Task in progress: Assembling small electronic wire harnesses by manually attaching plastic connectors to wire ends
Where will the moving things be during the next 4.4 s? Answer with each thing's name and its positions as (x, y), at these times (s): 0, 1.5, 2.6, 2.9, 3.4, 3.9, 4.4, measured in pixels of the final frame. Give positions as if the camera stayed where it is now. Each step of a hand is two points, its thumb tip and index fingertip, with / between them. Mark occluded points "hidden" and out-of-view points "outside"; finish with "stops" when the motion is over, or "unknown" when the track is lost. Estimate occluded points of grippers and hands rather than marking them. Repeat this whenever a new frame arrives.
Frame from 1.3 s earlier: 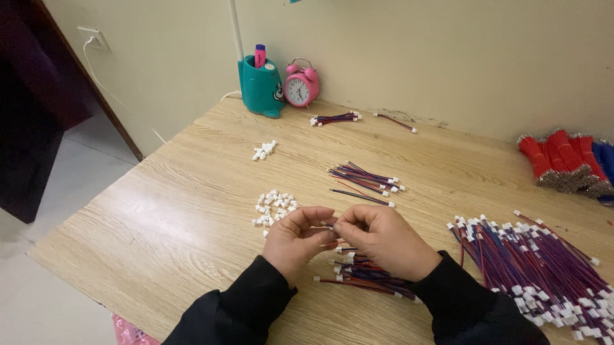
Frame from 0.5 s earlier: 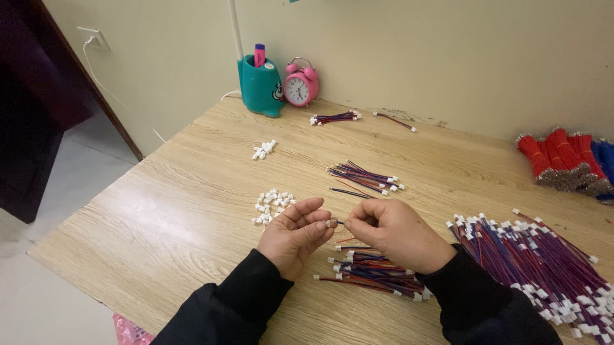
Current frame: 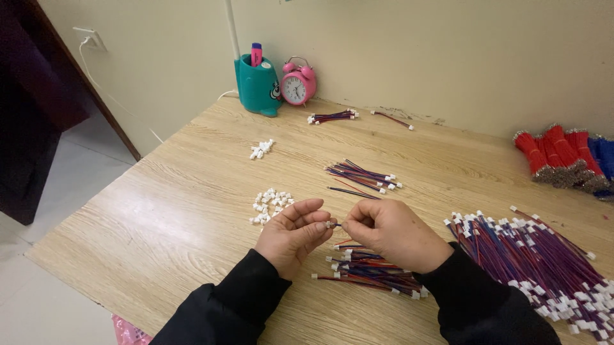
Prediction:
left hand: (324, 226)/(319, 202) (326, 228)/(321, 206) (325, 228)/(321, 206) (325, 227)/(322, 207) (325, 228)/(321, 207) (329, 230)/(329, 219) (332, 226)/(331, 225)

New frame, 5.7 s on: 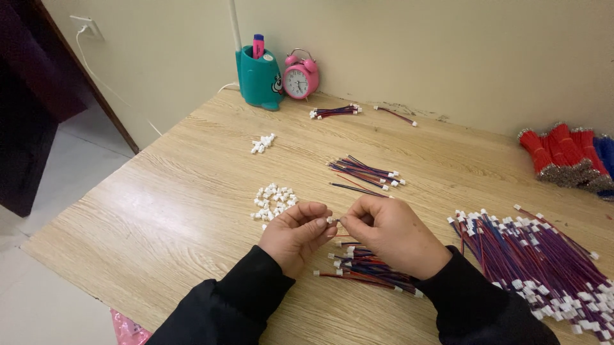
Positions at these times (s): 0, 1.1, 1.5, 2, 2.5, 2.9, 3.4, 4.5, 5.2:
red and blue wire pair: (339, 221) (341, 222) (342, 223) (340, 225) (339, 224) (337, 218) (337, 219) (337, 222) (370, 243)
small white plastic connector: (330, 220) (332, 223) (333, 223) (333, 226) (333, 225) (330, 219) (328, 219) (329, 222) (340, 244)
left hand: (324, 221)/(323, 209) (326, 223)/(322, 211) (328, 223)/(323, 213) (330, 225)/(325, 213) (329, 221)/(332, 219) (326, 213)/(331, 214) (323, 213)/(328, 214) (325, 217)/(330, 217) (340, 232)/(343, 231)
right hand: (344, 221)/(346, 228) (346, 222)/(351, 228) (346, 223)/(351, 229) (346, 223)/(347, 229) (344, 223)/(345, 229) (343, 214)/(337, 220) (341, 224)/(349, 228) (338, 220)/(347, 229) (393, 194)/(392, 196)

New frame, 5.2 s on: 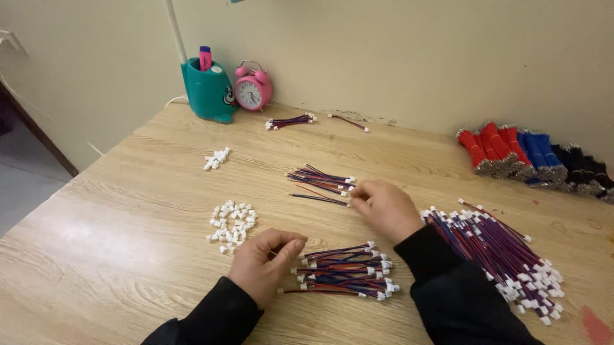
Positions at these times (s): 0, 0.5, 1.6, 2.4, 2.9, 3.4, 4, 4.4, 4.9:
red and blue wire pair: (320, 198) (317, 196) (312, 227) (295, 233) (292, 238) (292, 233) (287, 238) (294, 236) (301, 232)
small white plastic connector: hidden hidden hidden hidden hidden hidden (210, 231) (283, 220) (293, 225)
left hand: (301, 244)/(304, 242) (298, 228)/(295, 210) (280, 232)/(280, 243) (289, 233)/(289, 234) (285, 233)/(286, 234) (218, 215)/(218, 207) (207, 234)/(209, 236) (276, 209)/(280, 221) (286, 216)/(288, 228)
right hand: (350, 200)/(349, 202) (345, 201)/(347, 199) (341, 216)/(343, 197) (307, 230)/(315, 239) (307, 233)/(304, 237) (314, 227)/(317, 241) stops

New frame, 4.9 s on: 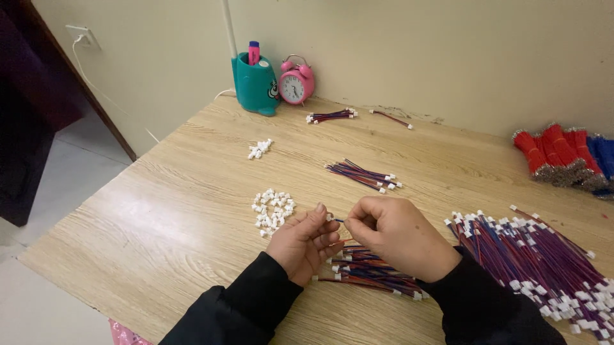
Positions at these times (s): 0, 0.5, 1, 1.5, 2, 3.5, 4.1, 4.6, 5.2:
red and blue wire pair: (342, 221) (342, 222) (337, 222) (333, 218) (335, 219) (336, 219) (374, 248) stops
red and blue wire pair: hidden hidden hidden hidden hidden hidden hidden (359, 179) (366, 203)
small white plastic connector: (330, 217) (332, 220) (330, 220) (323, 217) (324, 217) (327, 219) (337, 249) hidden hidden
left hand: (324, 207)/(325, 219) (326, 212)/(326, 223) (325, 212)/(323, 221) (318, 206)/(323, 218) (319, 206)/(324, 220) (322, 209)/(325, 222) (332, 227)/(324, 240) (371, 270)/(363, 247) (368, 213)/(358, 183)
right hand: (348, 222)/(354, 233) (350, 222)/(356, 234) (342, 222)/(348, 233) (336, 227)/(340, 235) (340, 224)/(349, 233) (343, 221)/(352, 232) (397, 182)/(392, 179) (377, 194)/(384, 196) (393, 202)/(397, 200)

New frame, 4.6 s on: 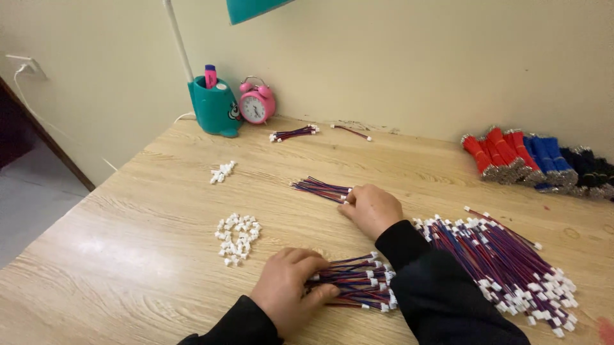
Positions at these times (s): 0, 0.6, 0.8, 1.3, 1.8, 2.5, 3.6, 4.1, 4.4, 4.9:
red and blue wire pair: (323, 196) (326, 221) (331, 234) (326, 222) (311, 245) (304, 240) (299, 253) (299, 255) (301, 254) (306, 249)
small white plastic connector: hidden hidden hidden hidden hidden hidden (229, 260) (254, 255) (269, 252) (295, 247)
left hand: (338, 288)/(329, 265) (327, 233)/(316, 203) (331, 235)/(334, 235) (291, 237)/(293, 247) (305, 246)/(307, 251) (291, 240)/(294, 246) (229, 266)/(227, 261) (228, 258)/(223, 261) (274, 245)/(272, 237) (288, 250)/(291, 241)
right hand: (342, 208)/(350, 210) (352, 218)/(356, 216) (337, 236)/(340, 236) (362, 215)/(363, 213) (313, 247)/(318, 249) (312, 238)/(321, 249) (305, 253)/(314, 266) (304, 254)/(314, 266) (306, 253)/(315, 266) (311, 250)/(319, 259)

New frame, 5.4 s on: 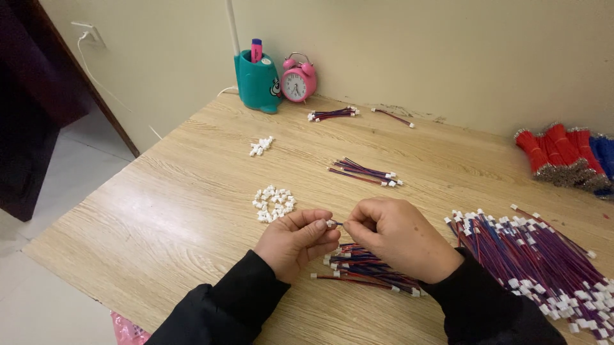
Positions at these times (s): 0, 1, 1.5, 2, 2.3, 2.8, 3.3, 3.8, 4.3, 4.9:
red and blue wire pair: (341, 224) (337, 227) (334, 219) (337, 221) (338, 220) (337, 222) (352, 228) (369, 242) stops
red and blue wire pair: (356, 176) (356, 176) (356, 176) (356, 176) (356, 176) (356, 176) (356, 176) (355, 177) (361, 182) (355, 215)
small white plastic connector: (330, 223) (330, 227) (324, 220) (326, 222) (325, 221) (327, 222) (329, 228) (334, 244) (334, 244) hidden
left hand: (323, 225)/(326, 216) (325, 228)/(327, 220) (319, 220)/(322, 213) (321, 223)/(324, 216) (322, 223)/(324, 216) (323, 224)/(325, 217) (326, 226)/(329, 221) (333, 235)/(337, 232) (332, 217)/(332, 201) (353, 220)/(355, 227)
right hand: (348, 226)/(355, 236) (342, 225)/(348, 234) (337, 236)/(339, 236) (350, 225)/(354, 230) (350, 225)/(355, 230) (346, 225)/(352, 229) (357, 214)/(358, 211) (378, 184)/(380, 180) (388, 187)/(388, 196) (362, 215)/(361, 219)

